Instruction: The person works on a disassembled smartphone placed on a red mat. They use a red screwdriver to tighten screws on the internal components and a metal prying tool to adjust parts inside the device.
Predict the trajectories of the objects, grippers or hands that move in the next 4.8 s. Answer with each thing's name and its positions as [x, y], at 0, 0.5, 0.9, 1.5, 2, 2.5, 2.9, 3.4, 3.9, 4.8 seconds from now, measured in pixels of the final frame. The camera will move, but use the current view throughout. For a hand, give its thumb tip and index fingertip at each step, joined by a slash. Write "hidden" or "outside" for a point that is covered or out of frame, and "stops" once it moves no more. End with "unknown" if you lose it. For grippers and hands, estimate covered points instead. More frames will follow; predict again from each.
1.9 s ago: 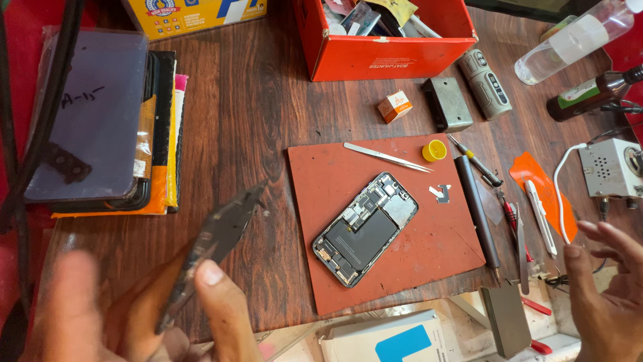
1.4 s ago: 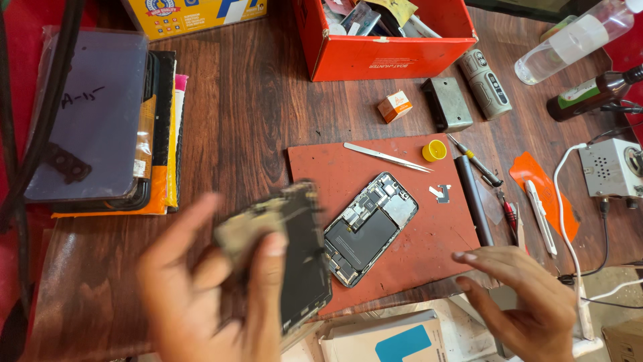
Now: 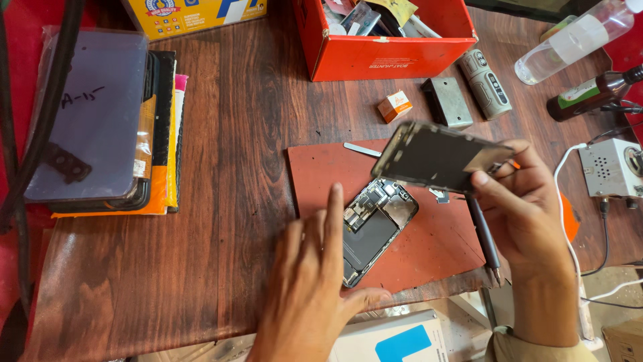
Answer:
phone display panel: [440, 159] [399, 187] [381, 177] [369, 173] [368, 172] [378, 187] [381, 191] [384, 199] [382, 200] [377, 198]
left hand: [395, 298]/[331, 176] [357, 281]/[326, 161] [351, 197]/[353, 150] [335, 193]/[348, 174] [338, 195]/[350, 174] [342, 217]/[363, 192] [337, 222]/[359, 214] [334, 237]/[368, 223] [333, 244]/[366, 224] [341, 232]/[361, 218]
right hand: [479, 174]/[493, 156] [430, 180]/[446, 162] [412, 176]/[424, 156] [402, 244]/[393, 221] [368, 261]/[359, 223] [408, 227]/[406, 208] [394, 229]/[379, 206] [397, 237]/[377, 215] [404, 242]/[376, 215] [398, 239]/[381, 222]

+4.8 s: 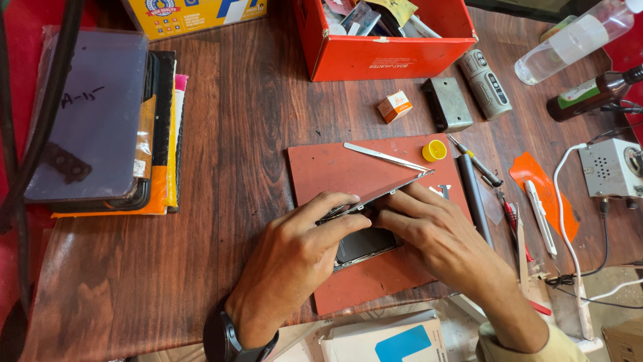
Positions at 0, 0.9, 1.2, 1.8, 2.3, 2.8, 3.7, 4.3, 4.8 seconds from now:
dark notched metal bracket: [445, 190] [445, 190] [445, 190] [445, 190] [445, 190] [445, 190] [445, 190] [443, 194] [453, 214]
left hand: [340, 231]/[361, 216] [342, 225]/[373, 192] [339, 226]/[372, 192] [339, 225]/[370, 195] [336, 221]/[369, 194] [336, 222]/[369, 193] [331, 219]/[365, 179] [341, 217]/[359, 176] [344, 214]/[360, 179]
right hand: [398, 237]/[380, 220] [396, 253]/[370, 213] [399, 244]/[375, 214] [402, 252]/[391, 221] [405, 210]/[400, 191] [400, 209]/[398, 195] [494, 203]/[495, 192] [451, 212]/[451, 193] [462, 228]/[464, 208]

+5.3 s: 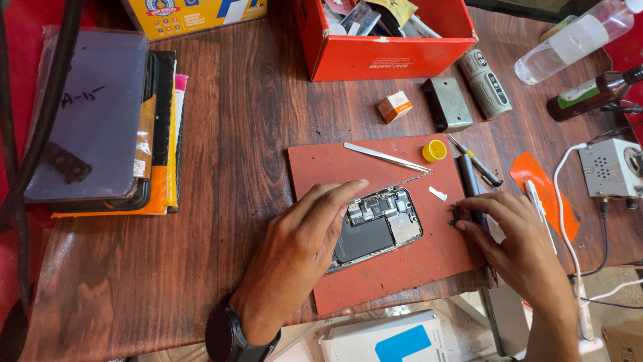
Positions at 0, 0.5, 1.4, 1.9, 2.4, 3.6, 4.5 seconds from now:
small silver cover plate: [437, 193] [437, 193] [437, 193] [437, 193] [435, 191] hidden [358, 217]
right hand: [462, 225]/[464, 202] [459, 230]/[463, 207] [461, 230]/[458, 205] [460, 230]/[462, 207] [448, 205]/[448, 191] [432, 218]/[427, 207] [381, 233]/[365, 213]

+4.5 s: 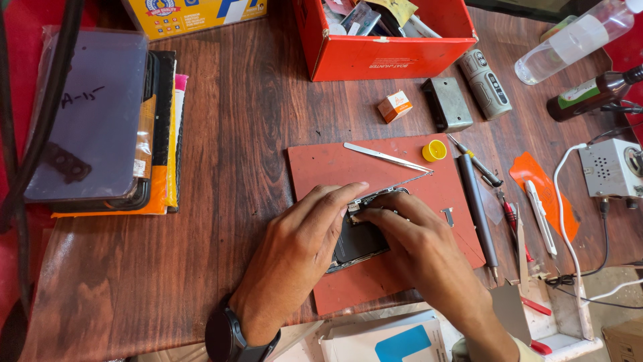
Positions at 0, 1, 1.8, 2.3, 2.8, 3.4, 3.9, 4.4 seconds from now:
red screwdriver: [512, 221] [512, 221] [512, 221] [512, 221] [512, 221] [511, 216] [536, 191] [572, 191]
left hand: [344, 213]/[359, 180] [344, 215]/[359, 180] [344, 218]/[360, 181] [343, 219]/[360, 180] [334, 225]/[365, 205] [343, 221]/[367, 198] [336, 227]/[367, 200] [349, 225]/[366, 202]
right hand: [380, 233]/[364, 213] [389, 243]/[368, 213] [440, 226]/[435, 212] [437, 197]/[442, 161] [436, 207]/[438, 174] [512, 226]/[527, 205] [529, 199]/[539, 188] [570, 195]/[588, 182]

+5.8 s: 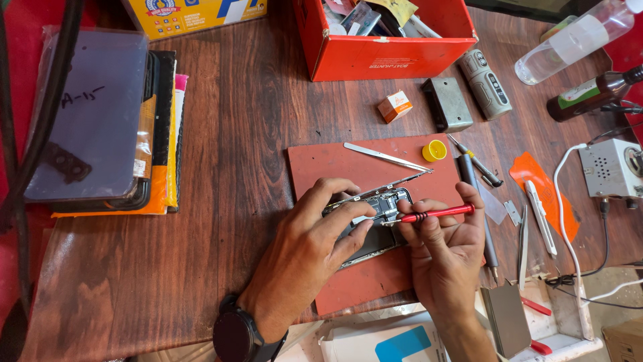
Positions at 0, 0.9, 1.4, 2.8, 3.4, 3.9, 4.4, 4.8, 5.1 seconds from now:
red screwdriver: [430, 214] [427, 215] [430, 219] [432, 222] [431, 220] [434, 220] [445, 207] [434, 201] [432, 202]
left hand: [369, 227]/[370, 209] [369, 232]/[369, 214] [367, 233]/[366, 217] [367, 228]/[366, 214] [366, 233]/[366, 214] [366, 234]/[369, 207] [358, 232]/[362, 209] [363, 237]/[362, 221] [362, 238]/[359, 224]
right hand: [430, 218]/[457, 184] [428, 216]/[451, 197] [428, 219]/[455, 203] [429, 222]/[456, 212] [429, 221]/[454, 205] [435, 219]/[463, 203] [430, 208]/[480, 185] [421, 206]/[466, 175] [421, 206]/[464, 177]

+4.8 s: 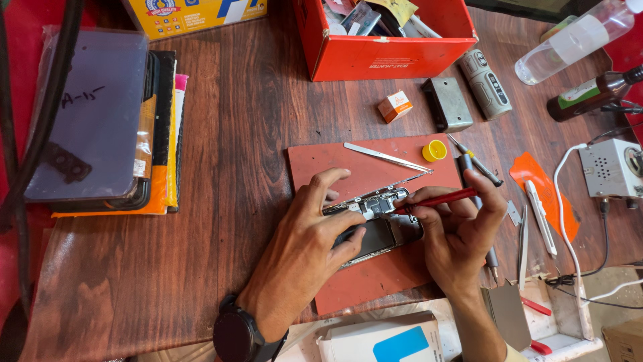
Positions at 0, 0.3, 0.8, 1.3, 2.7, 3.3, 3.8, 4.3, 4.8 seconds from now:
red screwdriver: [434, 201] [432, 201] [428, 202] [428, 202] [410, 212] [413, 210] [436, 211] [423, 204] [427, 207]
right hand: [421, 206]/[466, 175] [421, 206]/[464, 177] [418, 208]/[456, 179] [417, 210]/[456, 178] [404, 223]/[422, 201] [400, 220]/[422, 192] [417, 216]/[462, 185] [426, 206]/[454, 172] [424, 208]/[457, 180]

